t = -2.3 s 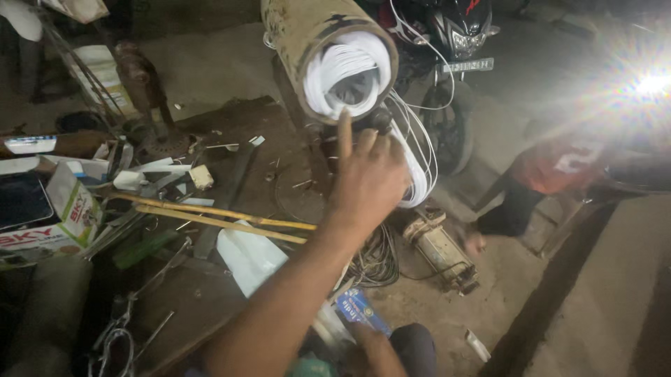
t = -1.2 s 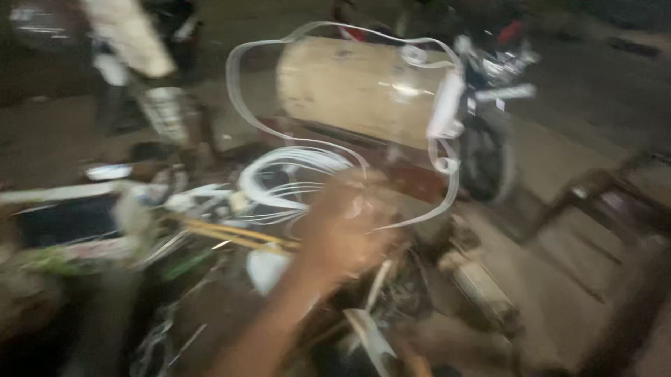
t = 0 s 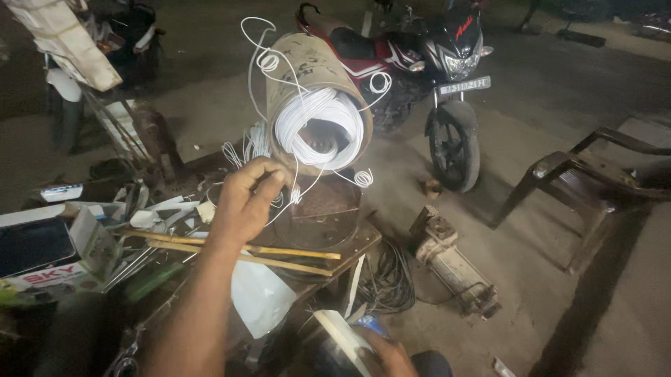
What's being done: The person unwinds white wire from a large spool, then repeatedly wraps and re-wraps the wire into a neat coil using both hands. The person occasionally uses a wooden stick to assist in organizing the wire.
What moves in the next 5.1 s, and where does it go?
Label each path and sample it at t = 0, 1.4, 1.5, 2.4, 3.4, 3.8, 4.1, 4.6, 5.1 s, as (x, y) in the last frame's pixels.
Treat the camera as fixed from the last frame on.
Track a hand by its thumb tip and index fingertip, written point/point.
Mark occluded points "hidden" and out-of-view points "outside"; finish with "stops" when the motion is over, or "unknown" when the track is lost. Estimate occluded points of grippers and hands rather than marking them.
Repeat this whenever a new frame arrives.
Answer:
cylindrical motor stator with white windings: (312, 105) (294, 105) (294, 105) (305, 98) (303, 95) (298, 92) (310, 95) (308, 96) (310, 102)
folded white insulation sheet: (344, 340) (349, 330) (352, 328) (370, 161) (340, 136) (341, 142) (342, 147) hidden hidden
left hand: (282, 175)/(289, 179) (283, 141)/(272, 116) (280, 141)/(268, 117) (337, 188)/(270, 118) (311, 194)/(272, 135) (303, 190)/(269, 137) (308, 195)/(276, 139) (313, 194)/(278, 139) (306, 198)/(272, 143)
right hand: (361, 351)/(356, 329) (368, 341)/(363, 321) (371, 340)/(364, 318) (398, 177)/(376, 150) (368, 167)/(362, 147) (342, 144)/(342, 132) (379, 179)/(374, 173) (354, 158)/(350, 147) (364, 176)/(372, 174)

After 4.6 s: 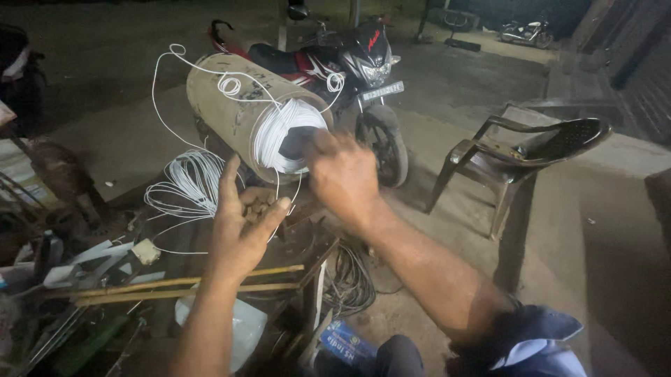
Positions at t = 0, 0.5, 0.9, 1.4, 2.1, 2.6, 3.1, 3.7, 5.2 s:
wide white insulation sheet: (231, 327) (231, 327) (231, 327) (231, 327) (231, 327) (231, 327) (223, 304) (229, 314) (301, 350)
left hand: (285, 206)/(239, 158) (281, 211)/(235, 162) (277, 205)/(237, 160) (288, 210)/(235, 153) (285, 225)/(257, 187) (302, 261)/(290, 237) (261, 308)/(253, 303) (241, 337)/(207, 320) (254, 341)/(264, 330)
right hand: (319, 166)/(314, 157) (333, 181)/(339, 178) (333, 187)/(357, 159) (307, 155)/(324, 104) (305, 120)/(293, 100) (292, 117)/(269, 98) (347, 201)/(375, 162) (258, 329)/(259, 326) (306, 356)/(304, 344)

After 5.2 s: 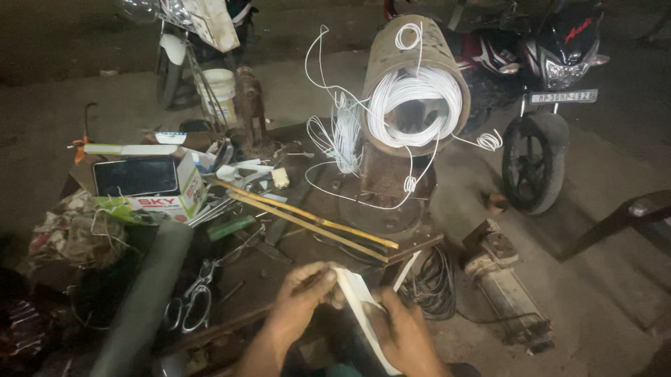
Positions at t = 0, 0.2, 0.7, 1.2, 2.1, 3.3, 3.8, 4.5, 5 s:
cylindrical motor stator with white windings: (415, 87) (415, 87) (415, 87) (428, 87) (423, 91) (424, 83) (417, 89) (424, 86) (429, 87)
wide white insulation sheet: (364, 312) (367, 315) (407, 298) (445, 300) (434, 299) (495, 171) (534, 210) (549, 233) (474, 248)
left hand: (332, 275)/(343, 271) (340, 268)/(347, 269) (361, 198)/(353, 174) (432, 102)/(457, 30) (451, 98)/(474, 75) (428, 110)/(439, 58) (390, 156)/(395, 136) (415, 167)/(411, 135) (393, 197)/(398, 200)
right hand: (368, 312)/(370, 301) (373, 312)/(374, 298) (417, 294)/(419, 273) (449, 298)/(450, 270) (436, 299)/(440, 268) (471, 147)/(448, 117) (517, 191)/(505, 157) (512, 213)/(496, 173) (469, 253)/(458, 225)

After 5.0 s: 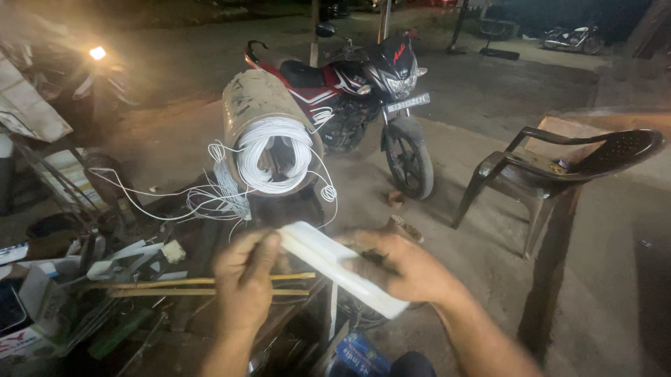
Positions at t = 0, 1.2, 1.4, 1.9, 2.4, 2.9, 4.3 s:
cylindrical motor stator with white windings: (268, 132) (267, 131) (264, 131) (263, 131) (255, 132) (245, 128) (272, 132)
wide white insulation sheet: (341, 268) (306, 179) (300, 181) (290, 185) (276, 162) hidden (286, 171)
left hand: (274, 240)/(282, 241) (257, 213)/(278, 129) (261, 207)/(277, 132) (259, 207)/(282, 133) (222, 186)/(231, 143) (220, 209)/(229, 171) (281, 235)/(278, 186)
right hand: (351, 267)/(335, 246) (344, 200)/(341, 196) (336, 213)/(328, 194) (319, 205)/(302, 176) (277, 183)/(283, 170) (268, 165)/(277, 167) (297, 200)/(298, 189)

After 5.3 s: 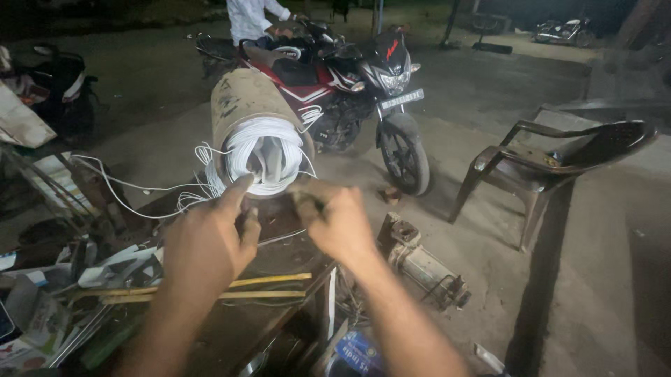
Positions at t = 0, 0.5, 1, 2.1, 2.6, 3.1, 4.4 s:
cylindrical motor stator with white windings: (258, 133) (258, 133) (258, 133) (247, 129) (244, 140) (241, 135) (241, 131)
long wooden stick: (220, 296) (220, 296) (220, 296) (215, 296) (197, 300) (207, 297) (282, 149)
left hand: (256, 214)/(249, 172) (265, 217)/(256, 175) (266, 219)/(250, 171) (256, 165)/(263, 151) (246, 169)/(253, 155) (238, 298)/(227, 259) (239, 170)/(240, 114)
right hand: (302, 199)/(291, 188) (289, 210)/(269, 178) (299, 209)/(296, 182) (306, 286)/(302, 268) (286, 299)/(283, 283) (323, 306)/(327, 299) (351, 127)/(314, 143)

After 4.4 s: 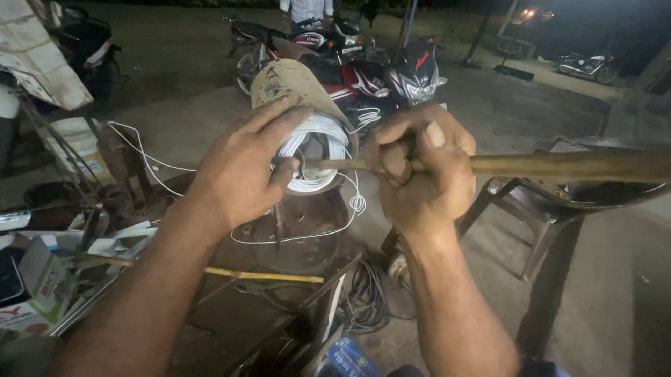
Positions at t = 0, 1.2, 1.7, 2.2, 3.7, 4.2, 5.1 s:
cylindrical motor stator with white windings: (302, 124) (305, 123) (308, 121) (310, 123) (316, 126) (319, 128) (305, 122)
long wooden stick: (493, 165) (561, 267) (544, 304) (527, 287) (555, 294) (529, 294) (492, 312)
left hand: (294, 162)/(306, 106) (291, 174)/(292, 155) (321, 174)/(303, 164) (316, 167)/(306, 167) (302, 157)/(298, 90) (328, 144)/(349, 112) (324, 137)/(333, 108)
right hand: (441, 138)/(390, 148) (536, 242)/(481, 237) (508, 287)/(463, 290) (498, 277)/(458, 280) (507, 276)/(479, 280) (494, 274)/(462, 281) (489, 283)/(451, 293)

